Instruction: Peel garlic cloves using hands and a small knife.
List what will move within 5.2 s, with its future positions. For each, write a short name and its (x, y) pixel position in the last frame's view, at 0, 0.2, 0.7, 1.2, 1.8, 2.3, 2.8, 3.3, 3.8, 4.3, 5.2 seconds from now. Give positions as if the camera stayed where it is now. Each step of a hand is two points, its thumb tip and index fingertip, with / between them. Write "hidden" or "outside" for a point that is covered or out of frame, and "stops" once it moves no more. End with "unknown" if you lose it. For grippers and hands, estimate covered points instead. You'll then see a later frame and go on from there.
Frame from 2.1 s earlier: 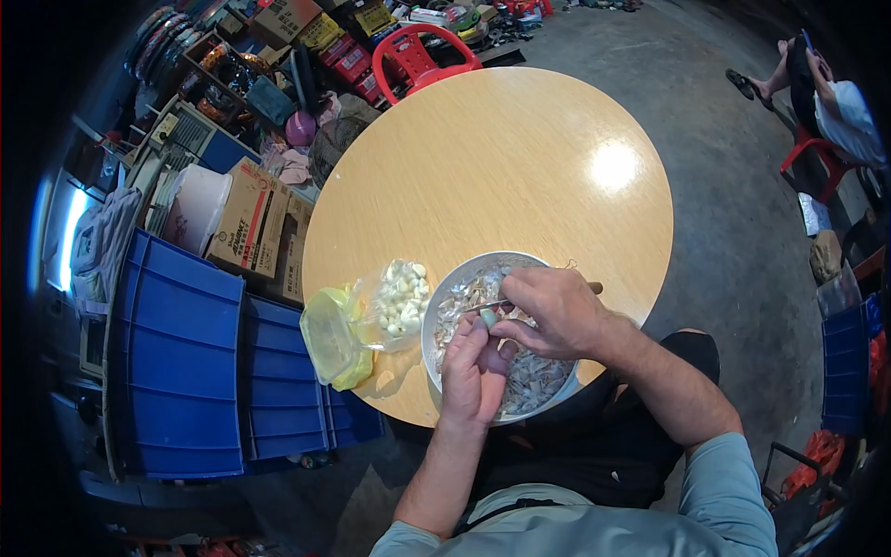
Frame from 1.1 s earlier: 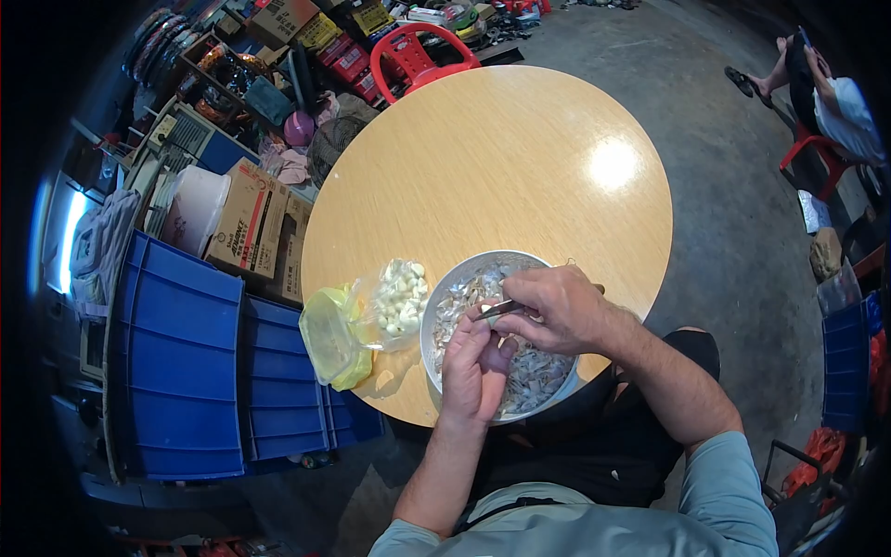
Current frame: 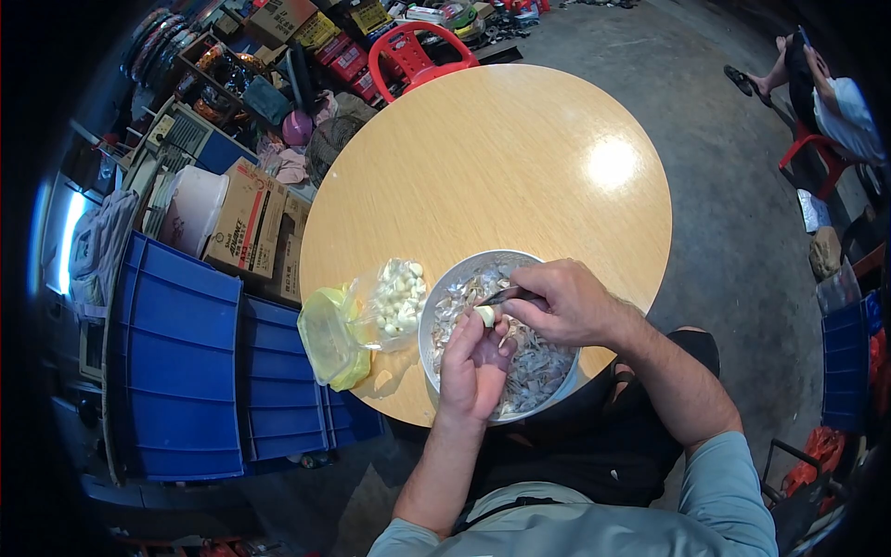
small knife with wooden handle: (512, 292) (514, 292) (499, 311) (505, 328) (507, 328) (514, 292) (514, 283) stops
plump garlic clove: (486, 316) (483, 317) (488, 327) (491, 330) (485, 328) (476, 322) (469, 323) (459, 337) hidden hidden hidden
left hand: (475, 317)/(486, 301) (474, 317)/(481, 304) (478, 324)/(486, 305) (479, 322)/(500, 314) (473, 320)/(491, 313) (459, 319)/(474, 306) (460, 322)/(468, 303) (446, 327)/(460, 312) (380, 327)/(376, 317) (385, 319)/(387, 300) (478, 353)/(480, 325)
right hand: (512, 309)/(525, 301) (513, 307)/(525, 294) (503, 336)/(514, 309) (506, 342)/(513, 317) (507, 343)/(510, 319) (520, 304)/(526, 290) (525, 295)/(527, 282) (522, 295)/(531, 285) stops

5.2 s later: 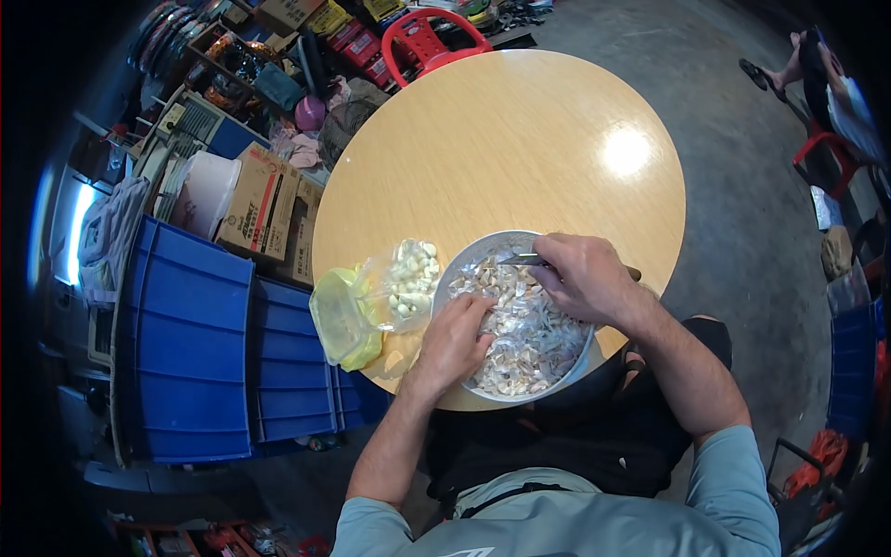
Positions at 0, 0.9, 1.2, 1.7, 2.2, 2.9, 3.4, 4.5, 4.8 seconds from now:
small knife with wooden handle: (530, 259) (527, 256) (520, 266) (520, 273) (518, 279) (521, 283) (523, 276) (517, 287) (519, 288)
small garlic clove: hidden (470, 308) (494, 296) (509, 283) (506, 292) (501, 298) (488, 286) (500, 296) (498, 299)
left hand: (489, 335)/(492, 306) (477, 312)/(476, 296) (502, 301)/(503, 284) (509, 289)/(518, 278) (506, 299)/(511, 289) (510, 303)/(513, 274) (481, 292)/(492, 274) (494, 301)/(504, 290) (494, 298)/(505, 289)
right hand: (538, 273)/(548, 263) (533, 272)/(543, 258) (527, 283)/(540, 267) (523, 288)/(537, 273) (516, 293)/(535, 278) (519, 298)/(532, 282) (525, 291)/(537, 278) (514, 297)/(530, 284) (517, 300)/(528, 283)

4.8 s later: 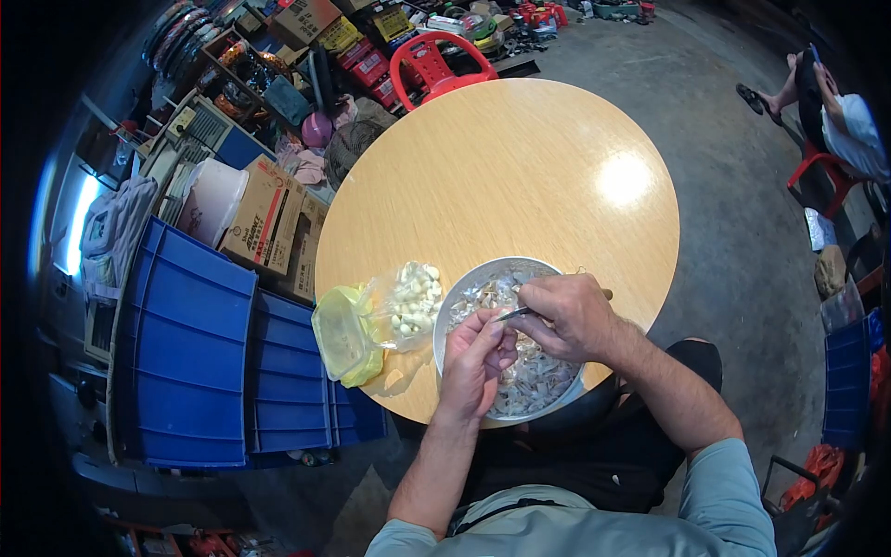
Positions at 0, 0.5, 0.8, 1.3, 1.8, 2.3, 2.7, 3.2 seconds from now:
small garlic clove: (500, 322) (484, 312) (498, 316) (503, 320) (505, 319) (494, 308) (492, 312) (503, 317)
left hand: (496, 321)/(507, 312) (474, 313)/(487, 304) (488, 315)/(497, 303) (497, 322)/(511, 314) (496, 322)/(506, 310) (483, 314)/(498, 300) (478, 314)/(494, 306) (491, 317)/(505, 313)

